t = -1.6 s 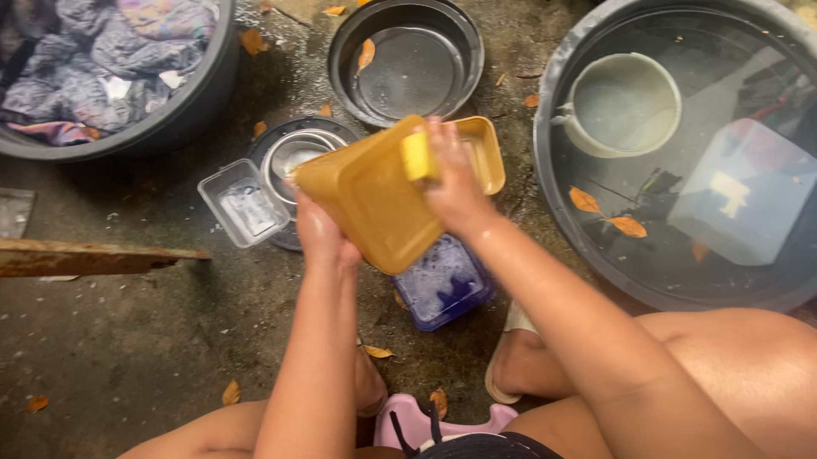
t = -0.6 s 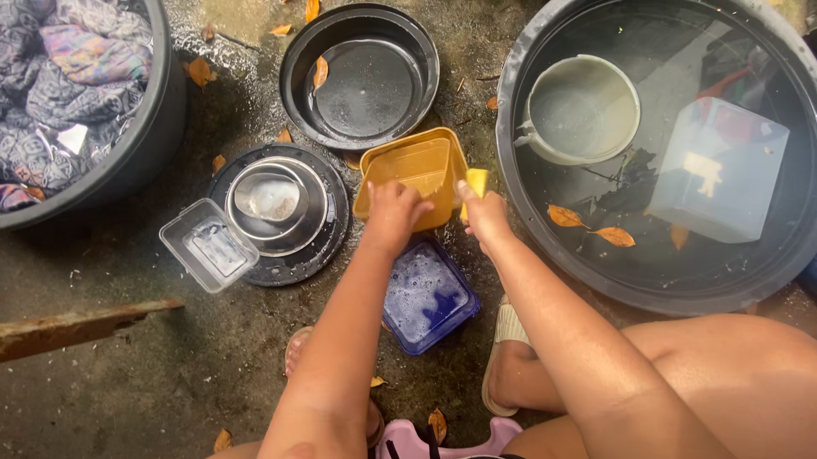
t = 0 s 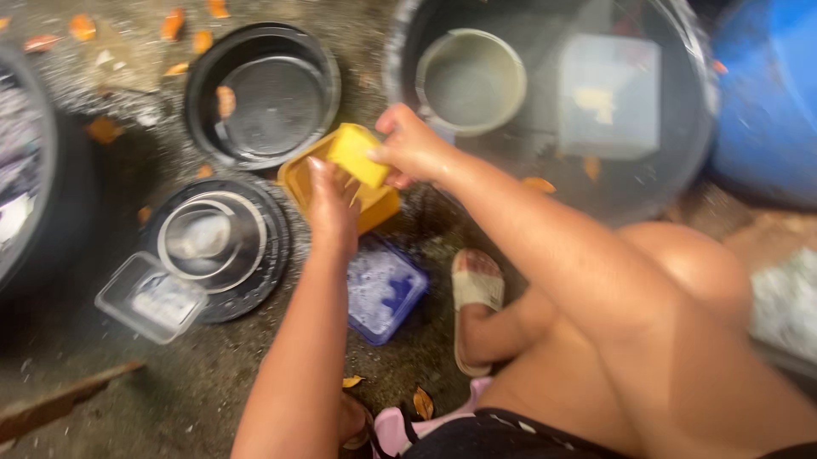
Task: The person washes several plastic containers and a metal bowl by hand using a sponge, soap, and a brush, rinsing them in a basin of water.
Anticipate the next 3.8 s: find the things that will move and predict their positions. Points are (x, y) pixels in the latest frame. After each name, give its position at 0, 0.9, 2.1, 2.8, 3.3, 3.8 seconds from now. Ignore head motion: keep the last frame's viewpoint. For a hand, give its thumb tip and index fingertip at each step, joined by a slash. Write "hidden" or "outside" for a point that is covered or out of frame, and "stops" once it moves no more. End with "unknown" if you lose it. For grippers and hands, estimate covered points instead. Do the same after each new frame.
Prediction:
yellow sponge: (359, 154) (423, 208) (308, 255) (275, 283) (276, 289) (277, 290)
pink detergent packet: hidden (642, 282) (334, 165) (380, 258) (374, 258) (370, 249)
left hand: (331, 166)/(346, 153) (428, 190)/(421, 177) (325, 256)/(315, 222) (293, 281)/(286, 264) stops
right hand: (372, 152)/(378, 135) (634, 292)/(631, 298) (342, 218)/(329, 203) (395, 272)/(395, 253) (392, 272)/(390, 254) (385, 268)/(385, 254)

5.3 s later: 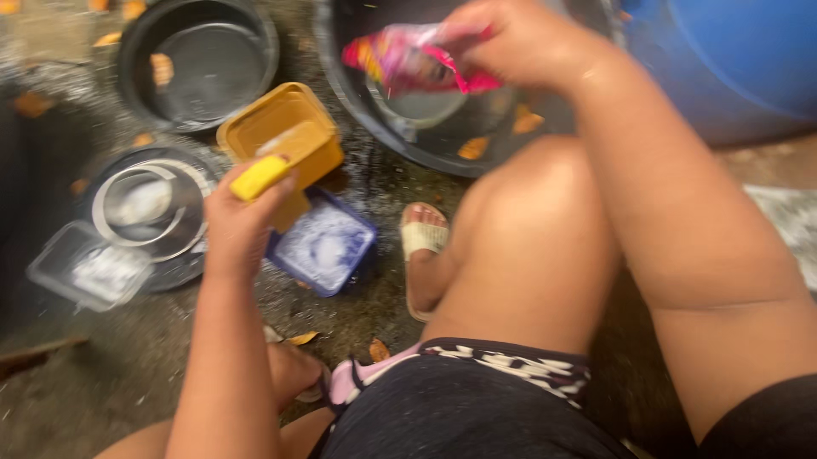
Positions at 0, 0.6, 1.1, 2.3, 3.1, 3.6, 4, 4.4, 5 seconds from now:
yellow sponge: (271, 186) (316, 196) (321, 195) (316, 233) (324, 234) (341, 228) (348, 243) (338, 243) (351, 227)
pink detergent packet: (419, 59) (582, 226) (594, 230) hidden hidden hidden hidden hidden hidden
cream plastic water dipper: (415, 102) (415, 102) (415, 102) (482, 56) (496, 55) (441, 87) (370, 106) (418, 70) (369, 46)
left hand: (291, 185)/(284, 164) (328, 195)/(320, 177) (332, 194)/(321, 181) (320, 216)/(316, 219) (327, 219)/(323, 220) (345, 213)/(340, 213) (350, 232)/(342, 230) (339, 230)/(330, 229) (254, 222)/(260, 224)
right hand: (468, 67)/(443, 56) (588, 223)/(584, 221) (579, 240)/(575, 244) (519, 48)/(518, 27) (561, 71)/(560, 69) (540, 76)/(513, 59) (482, 78)/(457, 56) (525, 81)/(509, 76) (489, 26)/outside

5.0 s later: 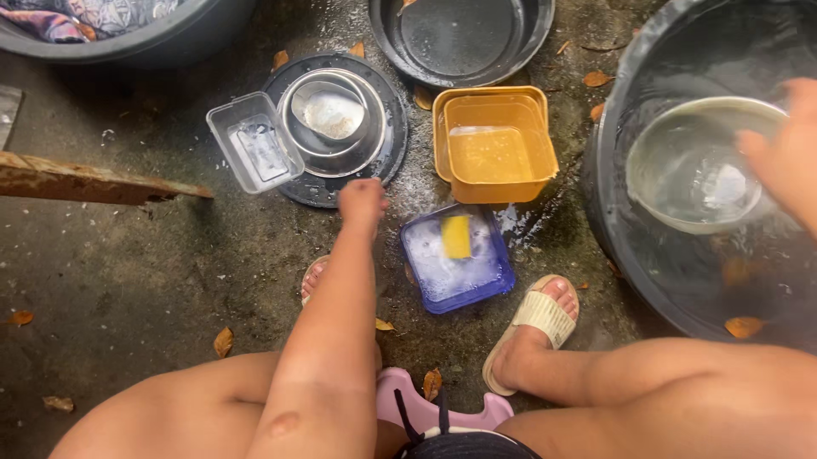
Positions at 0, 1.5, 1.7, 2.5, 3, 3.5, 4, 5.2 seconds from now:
yellow sponge: (457, 236) (427, 238) (421, 168) (428, 187) (419, 178) (398, 234) (432, 171) (409, 231)
small oval metal tin: (328, 108) (344, 137) (386, 155) (421, 192) (423, 205) (424, 193) (419, 205) (427, 209)
left hand: (379, 181)/(380, 184) (318, 151)/(304, 132) (358, 160)/(350, 145) (396, 191)/(388, 172) (402, 194)/(398, 182) (392, 195)/(386, 183) (397, 196)/(394, 184) (399, 194)/(399, 194)
right hand: (752, 156)/(769, 121) (425, 238)/(421, 222) (420, 188)/(418, 153) (439, 187)/(438, 190) (424, 184)/(424, 186) (403, 238)/(400, 231) (440, 182)/(440, 180) (404, 258)/(400, 239)

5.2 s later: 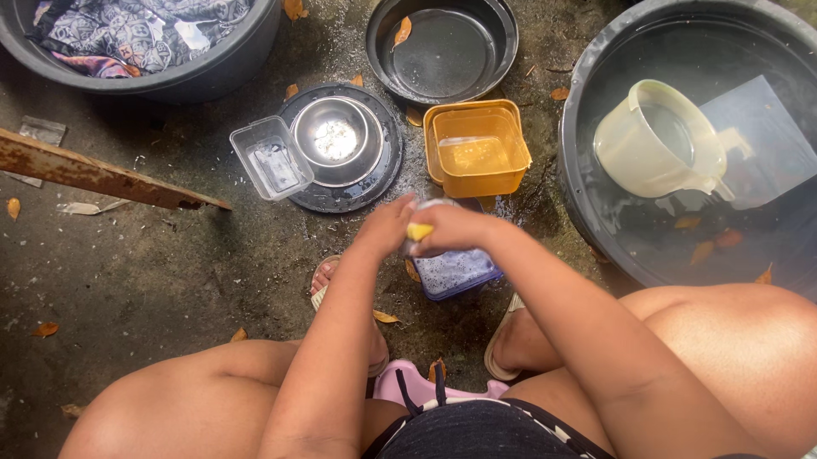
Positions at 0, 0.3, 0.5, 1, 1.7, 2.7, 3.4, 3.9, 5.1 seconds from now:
yellow sponge: (419, 231) (443, 151) (410, 177) (445, 185) (410, 167) (428, 170) (407, 170) (426, 170) (437, 155)
small oval metal tin: (434, 214) (415, 202) (405, 212) (377, 170) (410, 152) (410, 191) (400, 189) (396, 176) (424, 185)
left hand: (409, 199)/(408, 202) (392, 171)/(392, 197) (379, 164)/(388, 179) (303, 159)/(337, 143) (372, 144)/(393, 145) (378, 141)/(399, 153) (390, 148)/(396, 186) (344, 135)/(375, 163) (398, 144)/(405, 183)
right hand: (415, 253)/(411, 239) (435, 163)/(440, 147) (419, 192)/(414, 173) (446, 186)/(444, 181) (414, 196)/(408, 175) (422, 194)/(424, 182) (420, 185)/(410, 182) (424, 184)/(426, 174) (443, 164)/(435, 153)

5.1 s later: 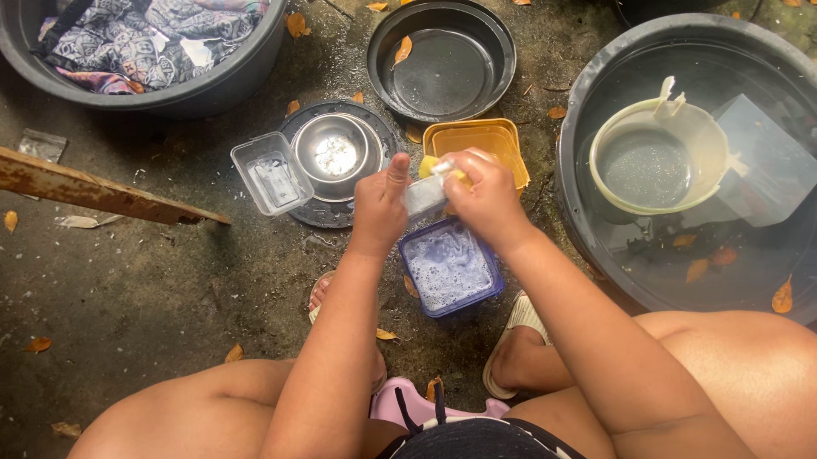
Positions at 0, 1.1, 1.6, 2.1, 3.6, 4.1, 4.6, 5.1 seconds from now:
yellow sponge: (437, 168) (436, 172) (452, 155) (460, 158) (453, 267) (450, 261) (462, 308) (462, 308)
small oval metal tin: (424, 196) (406, 192) (413, 193) (427, 199) (488, 178) stops
small clear plastic tub: (272, 173) (272, 173) (272, 173) (272, 173) (272, 173) (280, 179) (274, 167) (185, 355)
left hand: (398, 157)/(405, 195) (385, 150)/(387, 188) (386, 158)/(389, 190) (402, 157)/(417, 190) (344, 189)/(337, 187) (277, 228)/(281, 232) (241, 181)/(246, 191) (180, 372)/(198, 368)
right hand: (443, 177)/(435, 166) (433, 190)/(435, 181) (449, 170)/(450, 161) (450, 169)/(454, 144) (465, 299)/(439, 276) (458, 300)/(443, 279) (415, 280)/(421, 267) (432, 264)/(429, 257)

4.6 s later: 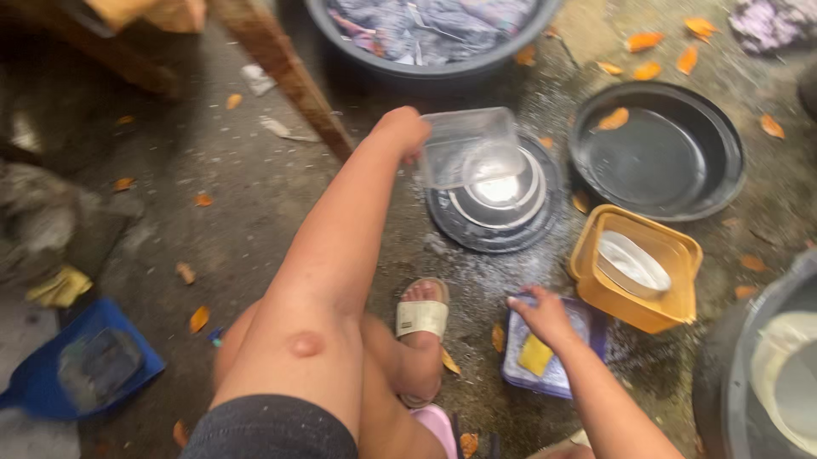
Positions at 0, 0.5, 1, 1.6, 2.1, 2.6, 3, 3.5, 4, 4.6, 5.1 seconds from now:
yellow sponge: (536, 353) (536, 353) (536, 353) (542, 344) (542, 339) (542, 319) (549, 296) (563, 249) (672, 224) (633, 246) (708, 259)
small clear plastic tub: (470, 147) (319, 251) (114, 374) (45, 424) hidden hidden hidden hidden hidden hidden hidden
stainless steel bowl: (498, 179) (498, 179) (498, 179) (498, 179) (498, 179) (499, 170) (504, 161) (544, 189) (587, 258) (565, 279) (601, 281)
left hand: (418, 141)/(415, 150) (290, 261)/(301, 266) (139, 396)/(161, 380) (379, 193)/(374, 203) (495, 182)/(484, 191) (481, 201)/(448, 215) (484, 171)/(450, 181) (520, 155)/(514, 171) (554, 196)/(541, 227) (567, 217)/(545, 239) (574, 212)/(553, 240)
right hand: (506, 304)/(515, 295) (533, 300)/(531, 291) (543, 316)/(543, 311) (549, 345)/(556, 328) (526, 368)/(535, 332) (531, 350)/(527, 324) (522, 354)/(531, 330) (545, 252)/(557, 233) (636, 228)/(650, 208) (602, 256)/(596, 239) (668, 252)/(668, 240)

